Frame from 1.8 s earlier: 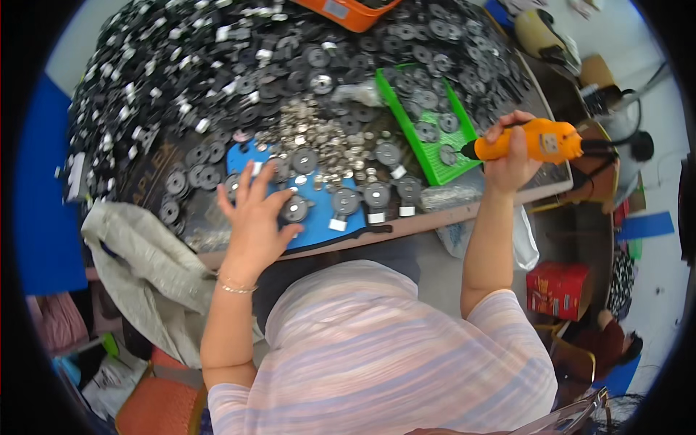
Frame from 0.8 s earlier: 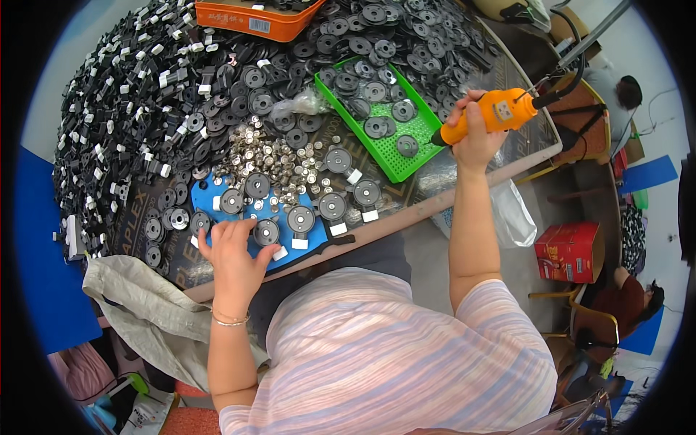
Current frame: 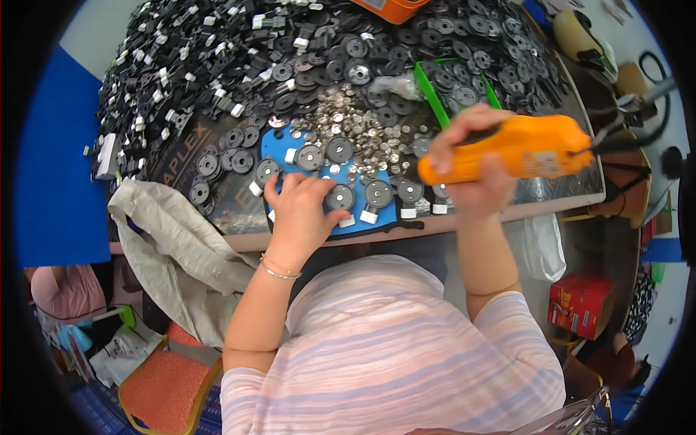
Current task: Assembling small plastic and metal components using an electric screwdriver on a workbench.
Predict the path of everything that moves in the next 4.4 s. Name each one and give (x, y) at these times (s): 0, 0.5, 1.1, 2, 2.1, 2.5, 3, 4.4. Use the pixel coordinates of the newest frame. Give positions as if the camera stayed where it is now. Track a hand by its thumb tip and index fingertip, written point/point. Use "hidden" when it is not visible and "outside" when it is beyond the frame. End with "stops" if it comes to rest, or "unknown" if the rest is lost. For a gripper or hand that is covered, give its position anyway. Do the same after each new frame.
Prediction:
orange electric screwdriver: (511, 150) (376, 142) (528, 135) (564, 143) (563, 140) (554, 151) (405, 174) (412, 149)
right hand: (482, 161)/(473, 118) (312, 183)/(316, 144) (544, 158)/(499, 96) (550, 127)/(554, 119) (550, 124)/(553, 117) (560, 155)/(541, 118) (335, 216)/(335, 167) (370, 190)/(351, 151)

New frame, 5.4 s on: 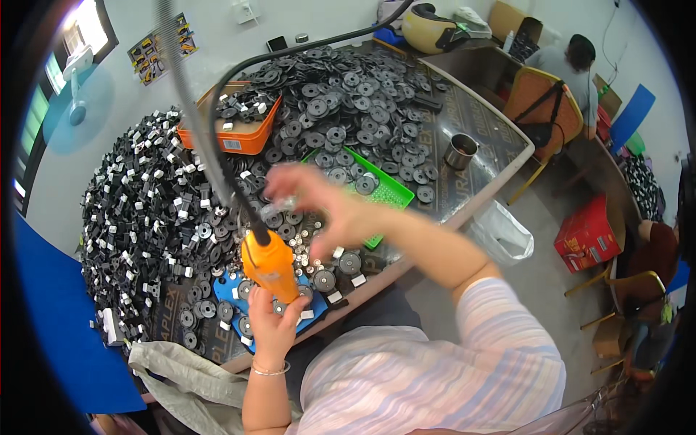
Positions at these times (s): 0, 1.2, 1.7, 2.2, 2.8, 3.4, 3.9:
orange electric screwdriver: (270, 264) (244, 272) (386, 258) (428, 182) (414, 165) (482, 191) (477, 183)
left hand: (302, 297)/(287, 284) (272, 298)/(257, 285) (372, 316)/(349, 289) (263, 299)/(242, 280) (269, 310)/(249, 291) (328, 201)/(326, 183) (255, 178)/(251, 163)
right hand: (305, 262)/(273, 180) (501, 157)/(507, 140) (373, 313)/(343, 232) (389, 214)/(392, 163) (375, 172)/(385, 151) (465, 201)/(463, 173) (454, 196)/(456, 170)

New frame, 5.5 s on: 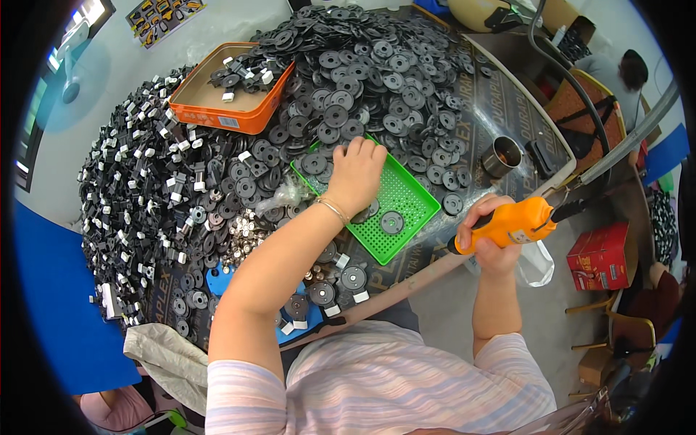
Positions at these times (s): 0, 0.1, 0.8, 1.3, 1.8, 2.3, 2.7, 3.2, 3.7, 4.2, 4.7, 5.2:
orange electric screwdriver: (506, 225) (507, 218) (497, 216) (519, 250) (153, 279) stops
green perforated screw tray: (370, 199) (370, 199) (367, 195) (370, 205) (267, 234) (257, 243) (249, 262) (246, 256) (247, 249) (242, 257) (241, 260) (252, 260)
small stack of grey discs: hidden hidden hidden hidden (171, 298) (171, 298) (171, 298) (171, 298) (171, 298) (171, 298) (202, 304) (180, 279)
dark grey plastic disc: hidden hidden hidden hidden hidden hidden hidden (202, 257) (200, 253) (158, 239) hidden hidden
handful of grey discs: hidden hidden (331, 164) (331, 164) (331, 164) (331, 164) (219, 223) (163, 238) hidden hidden hidden hidden
left hand: (373, 166)/(380, 152) (370, 167)/(377, 155) (363, 232)/(364, 231) (337, 248)/(346, 240) (253, 299)/(251, 294) (236, 320)/(225, 295) (214, 258)/(202, 224) (164, 244)/(159, 239) (203, 269)/(184, 254) (161, 252)/(150, 245) (240, 305)/(225, 269) (202, 271)/(202, 258)
right hand: (473, 244)/(481, 205) (474, 243)/(481, 205) (484, 209)/(508, 177) (485, 199)/(508, 175) (345, 241)/(342, 205) (318, 231)/(302, 207) (300, 249)/(281, 218) (302, 247)/(285, 216) (297, 244)/(282, 214) (301, 247)/(284, 216) (302, 251)/(285, 219) (312, 255)/(293, 223)

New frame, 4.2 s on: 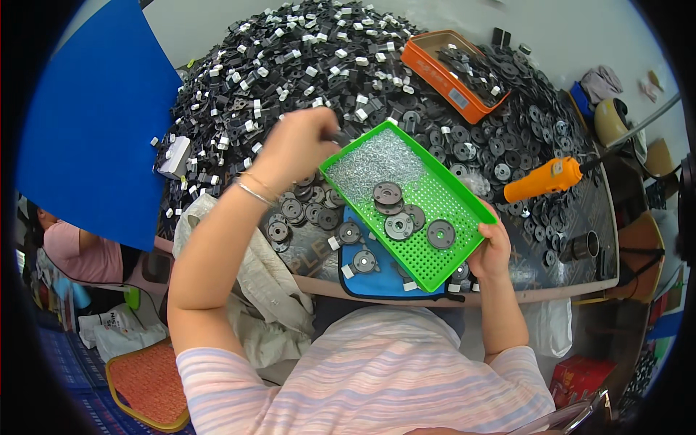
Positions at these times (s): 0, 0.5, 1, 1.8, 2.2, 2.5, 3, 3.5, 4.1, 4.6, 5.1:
orange electric screwdriver: (542, 179) (542, 179) (542, 179) (542, 179) (542, 179) (542, 179) (542, 179) (542, 179) (542, 179) (542, 179) (553, 200)
green perforated screw tray: (407, 204) (406, 207) (418, 212) (410, 214) (418, 212) (418, 207) (414, 203) (399, 148) (405, 159) stops
dark grey plastic disc: (440, 234) (440, 234) (440, 234) (440, 234) (440, 234) (440, 234) (380, 186) hidden hidden hidden hidden
dark grey plastic disc: (413, 217) (413, 217) (413, 217) (411, 234) (384, 189) hidden hidden hidden hidden hidden hidden
small stack of grey discs: (388, 198) (403, 222) (401, 188) hidden hidden hidden hidden hidden hidden hidden hidden
left hand: (332, 149)/(326, 136) (397, 244)/(403, 205) (379, 194)/(390, 182) (394, 247)/(416, 226) (374, 197)/(373, 177) (372, 203)/(374, 182) (386, 198)/(394, 174) (318, 128)/(315, 139) (338, 161)/(337, 157) (328, 196)/(322, 187) (387, 252)/(388, 226)
right hand: (483, 226)/(468, 196) (478, 229)/(468, 198) (482, 236)/(469, 205) (478, 237)/(468, 204) (483, 234)/(473, 204) (481, 230)/(472, 201) (472, 215)/(462, 191) (466, 146)/(451, 131) (457, 151)/(460, 137) (583, 259)/(613, 299) (556, 198)/(574, 168)

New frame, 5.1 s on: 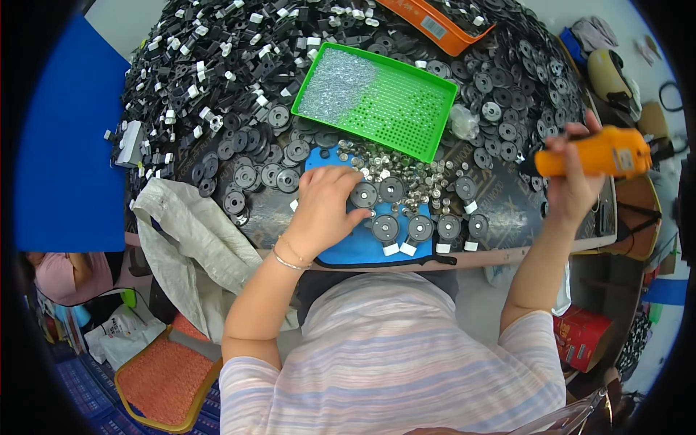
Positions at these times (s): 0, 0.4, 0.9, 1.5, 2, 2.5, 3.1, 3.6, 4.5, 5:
orange electric screwdriver: (593, 154) (484, 82) (456, 82) (496, 99) (450, 151) (486, 92) (453, 79) (454, 78) (443, 144) (422, 157)
left hand: (363, 210)/(361, 180) (369, 206)/(363, 182) (370, 207)/(364, 180) (371, 207)/(365, 181) (371, 207)/(364, 188) (372, 206)/(366, 184) (372, 207)/(368, 183) (371, 211)/(369, 181) (374, 204)/(368, 183) (375, 201)/(370, 181)
right hand: (565, 147)/(583, 115) (437, 83)/(441, 57) (405, 85)/(408, 69) (461, 96)/(455, 66) (373, 175)/(380, 149) (440, 90)/(441, 67) (400, 88)/(398, 70) (404, 85)/(401, 67) (365, 175)/(368, 143) (355, 183)/(357, 158)

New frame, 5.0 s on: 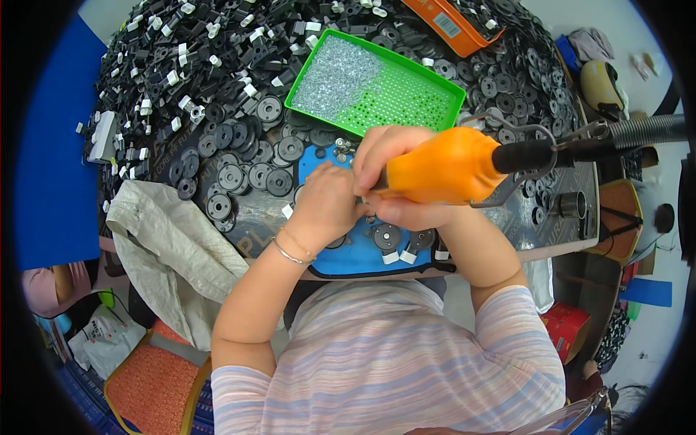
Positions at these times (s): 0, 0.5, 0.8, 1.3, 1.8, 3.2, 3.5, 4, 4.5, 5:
orange electric screwdriver: (437, 170) (473, 92) (468, 89) (465, 87) (460, 87) (465, 173) (517, 116) (456, 79) (487, 81) (404, 156)
left hand: (372, 206)/(367, 185) (368, 213)/(366, 183) (368, 212)/(366, 182) (368, 212)/(366, 182) (369, 212)/(366, 182) (366, 211)/(365, 182) (368, 212)/(367, 182) (368, 212)/(368, 181) (361, 221)/(356, 164) (316, 214)/(310, 182)
right hand: (372, 202)/(374, 172) (422, 94)/(427, 78) (419, 94)/(417, 75) (418, 92)/(418, 74) (416, 93)/(415, 77) (401, 222)/(394, 186) (477, 130)/(464, 100) (406, 86)/(406, 67) (446, 81)/(438, 62) (333, 200)/(328, 163)

